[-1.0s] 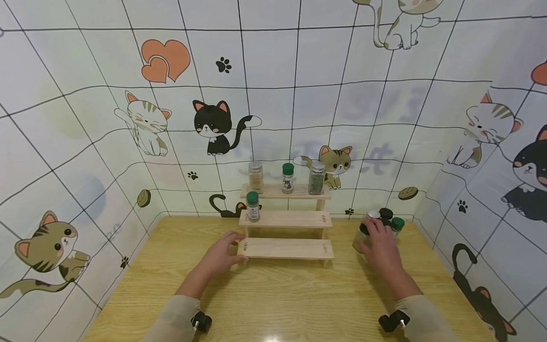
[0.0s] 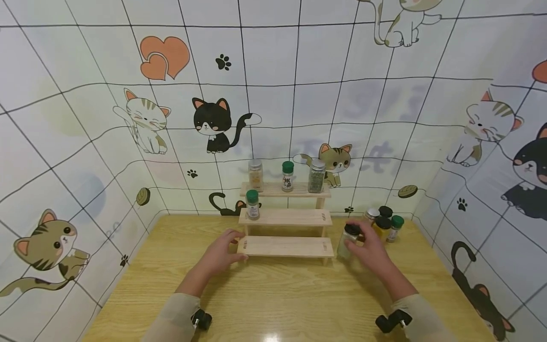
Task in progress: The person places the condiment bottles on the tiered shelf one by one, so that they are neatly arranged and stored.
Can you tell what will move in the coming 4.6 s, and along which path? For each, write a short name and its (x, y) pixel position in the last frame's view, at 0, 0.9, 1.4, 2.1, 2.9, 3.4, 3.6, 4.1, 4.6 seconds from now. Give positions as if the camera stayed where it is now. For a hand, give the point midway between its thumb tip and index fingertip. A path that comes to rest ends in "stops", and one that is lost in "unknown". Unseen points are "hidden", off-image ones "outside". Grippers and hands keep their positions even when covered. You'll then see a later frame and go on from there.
black-capped jar of grey-green spice: (348, 242) (329, 222) (311, 213) (292, 206) stops
right hand: (349, 232) (328, 212) (311, 204) (293, 197) (289, 197) (298, 198) (306, 201) (337, 211) (378, 217)

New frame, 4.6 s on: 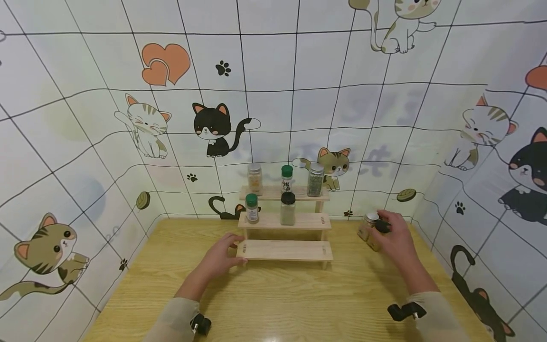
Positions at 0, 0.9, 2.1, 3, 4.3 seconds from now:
black-capped jar of yellow spice: (376, 237) (376, 235) (353, 224) (324, 209) (317, 209)
right hand: (376, 220) (381, 229) (353, 218) (324, 203) (316, 202)

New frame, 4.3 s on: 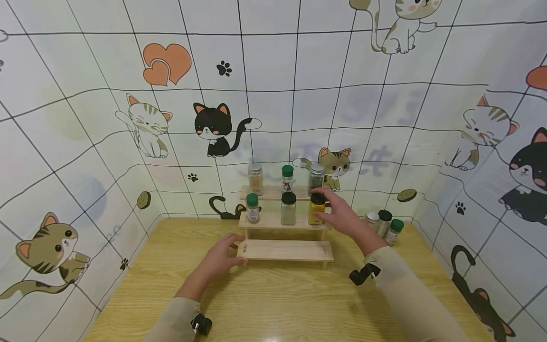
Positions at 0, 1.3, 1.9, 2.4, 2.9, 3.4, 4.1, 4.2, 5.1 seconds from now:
silver-capped jar of pale seasoning: (371, 221) (368, 226) (365, 227) (361, 231) (353, 238) (344, 234) (304, 239) (301, 239) (265, 239)
right hand: (316, 202) (371, 214) (368, 220) (363, 225) (355, 231) (343, 231) (304, 232) (301, 232) (263, 234)

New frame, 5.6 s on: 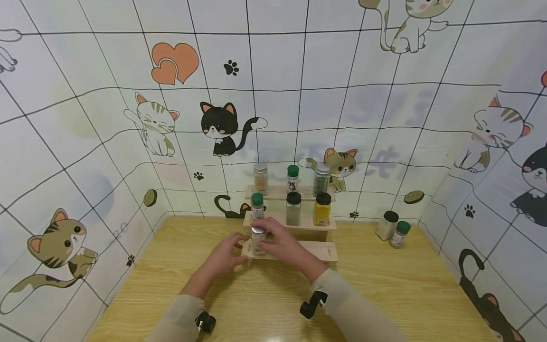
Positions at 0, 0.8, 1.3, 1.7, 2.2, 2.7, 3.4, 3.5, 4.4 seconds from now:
right hand: (258, 235) (255, 233) (260, 230) (295, 237) (354, 226) (386, 213) (390, 213) (390, 214) (382, 214)

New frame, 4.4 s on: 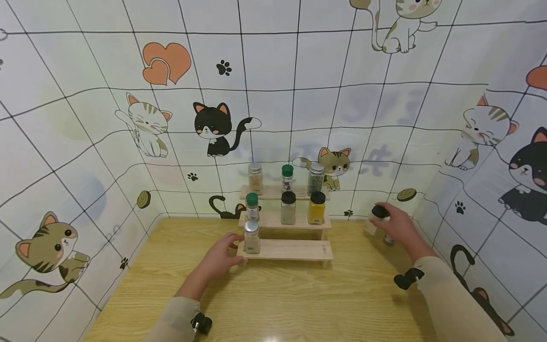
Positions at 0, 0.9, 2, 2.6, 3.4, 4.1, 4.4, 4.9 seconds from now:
black-capped jar of white powder: (375, 220) (350, 224) (309, 235) (292, 237) stops
right hand: (376, 212) (351, 215) (311, 229) (293, 231) (289, 232) (314, 231) (344, 225) (398, 217)

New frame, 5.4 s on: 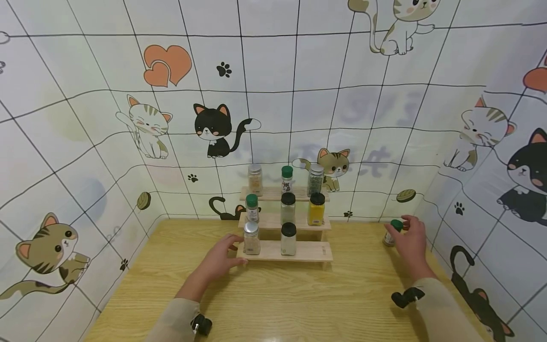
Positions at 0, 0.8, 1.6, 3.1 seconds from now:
small green-capped spice bottle: (392, 232) (380, 230) (346, 232) (318, 240)
right hand: (398, 221) (385, 220) (349, 222) (318, 232)

